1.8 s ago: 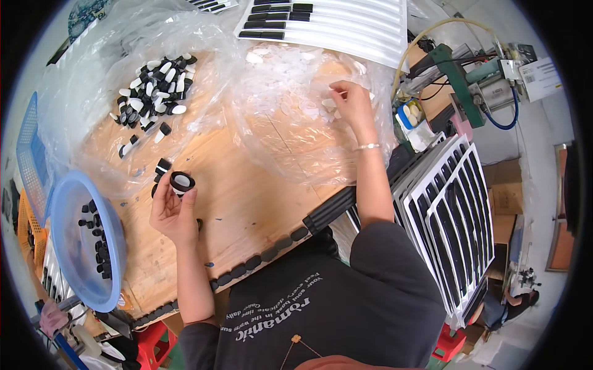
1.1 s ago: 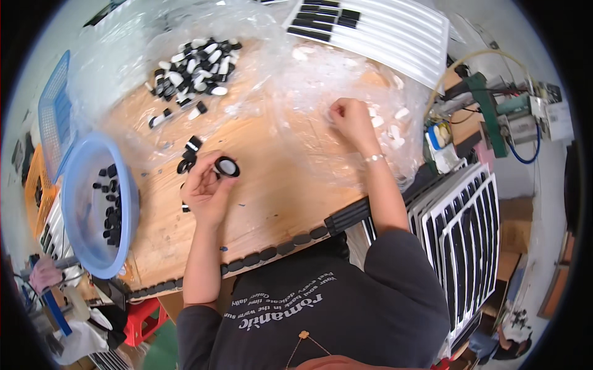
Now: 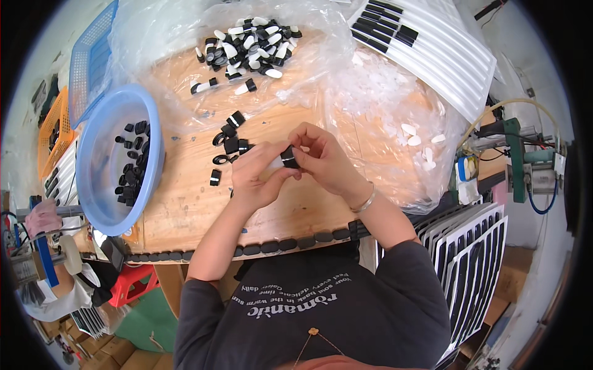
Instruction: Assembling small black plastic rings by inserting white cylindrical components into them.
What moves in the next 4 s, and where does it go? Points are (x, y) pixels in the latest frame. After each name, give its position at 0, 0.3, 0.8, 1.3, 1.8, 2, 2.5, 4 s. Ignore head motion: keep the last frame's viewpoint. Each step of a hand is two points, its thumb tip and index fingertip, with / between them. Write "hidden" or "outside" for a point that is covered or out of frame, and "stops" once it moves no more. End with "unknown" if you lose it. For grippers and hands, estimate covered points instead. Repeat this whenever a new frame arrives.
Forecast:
black plastic ring: (290, 157) (292, 152) (281, 143) (291, 140) (274, 174) (273, 191) hidden hidden
black plastic ring: hidden hidden hidden hidden hidden (231, 197) hidden (275, 159)
white cylindrical insert: (277, 163) (278, 153) (277, 148) (275, 142) (258, 182) (260, 203) hidden hidden
left hand: (292, 167)/(290, 141) (289, 165)/(289, 137) (282, 154)/(282, 129) (267, 146)/(269, 138) (268, 186)/(271, 186) (270, 202)/(271, 200) (242, 175)/(240, 159) (276, 171)/(274, 151)
right hand: (289, 154)/(289, 145) (292, 153)/(282, 145) (280, 143)/(275, 139) (291, 141)/(283, 133) (275, 182)/(267, 175) (271, 199)/(267, 195) (338, 79)/(341, 75) (293, 167)/(287, 159)

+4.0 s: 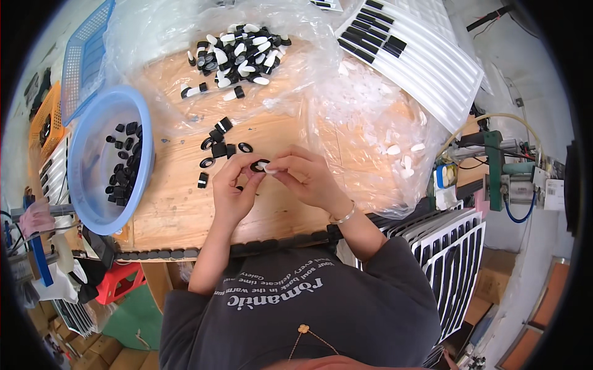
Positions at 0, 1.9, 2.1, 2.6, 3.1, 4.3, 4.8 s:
black plastic ring: (260, 166) (278, 160) (278, 162) (270, 161) (271, 162) (265, 171) (273, 166)
white cylindrical insert: (269, 169) (294, 164) (294, 166) (277, 163) (275, 164) (268, 170) (251, 163)
left hand: (261, 175)/(260, 157) (271, 168)/(271, 162) (268, 165)/(267, 165) (252, 167)/(260, 161) (258, 174)/(255, 168) (258, 173)/(257, 169) (259, 169)/(259, 153)
right hand: (277, 173)/(272, 166) (282, 169)/(278, 158) (280, 173)/(277, 161) (274, 174)/(290, 151) (273, 174)/(284, 158) (268, 181)/(271, 172) (267, 178)/(272, 171)

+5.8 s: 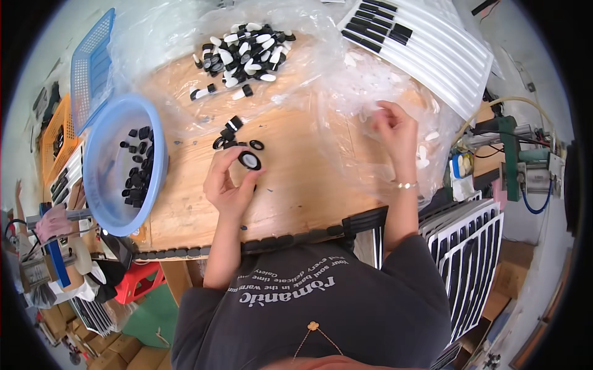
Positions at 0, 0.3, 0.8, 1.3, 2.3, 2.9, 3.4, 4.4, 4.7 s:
black plastic ring: (249, 161) (255, 161) (254, 163) (260, 171) (245, 158) (258, 157) (253, 172) (269, 159) (259, 155)
small translucent plastic piece: (370, 111) (263, 158) (261, 164) hidden hidden hidden hidden hidden hidden
small translucent plastic piece: hidden hidden hidden hidden hidden (298, 141) (256, 170) hidden hidden
left hand: (258, 167)/(236, 147) (262, 167)/(244, 149) (264, 168)/(246, 151) (266, 173)/(253, 157) (249, 164)/(236, 143) (266, 164)/(250, 145) (262, 174)/(244, 158) (242, 164)/(248, 168) (233, 168)/(237, 168)
right hand: (373, 116)/(373, 114) (279, 156)/(276, 154) (267, 169)/(262, 157) (263, 176)/(252, 163) (380, 121)/(381, 114) (309, 136)/(307, 137) (257, 170)/(257, 162) (272, 163)/(264, 148) (262, 154)/(255, 141)

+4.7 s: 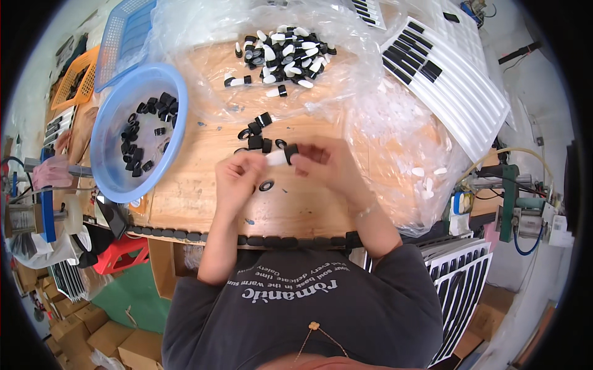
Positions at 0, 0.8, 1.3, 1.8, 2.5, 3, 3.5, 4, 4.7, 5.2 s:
black plastic ring: (267, 185) (281, 174) (287, 166) (265, 163) (283, 164) (289, 158) (288, 160) (296, 159) (293, 168) (307, 159)
white cylindrical insert: hidden hidden hidden (413, 171) (293, 168) (305, 160) (299, 161) (289, 165) hidden hidden
left hand: (260, 160)/(263, 161) (276, 180)/(276, 176) (280, 171)/(282, 168) (262, 169)/(259, 151) (283, 175)/(276, 144) (282, 165)/(281, 157) (274, 160)/(275, 160) (286, 170)/(284, 164) (283, 172)/(286, 163) (303, 165)/(302, 148)
right hand: (294, 153)/(289, 139) (401, 147)/(403, 148) (393, 150)/(398, 150) (422, 171)/(426, 175) (301, 176)/(296, 166) (296, 167)/(294, 157) (295, 169)/(308, 151) (297, 170)/(306, 158) (299, 179)/(302, 171) (309, 174)/(314, 162)

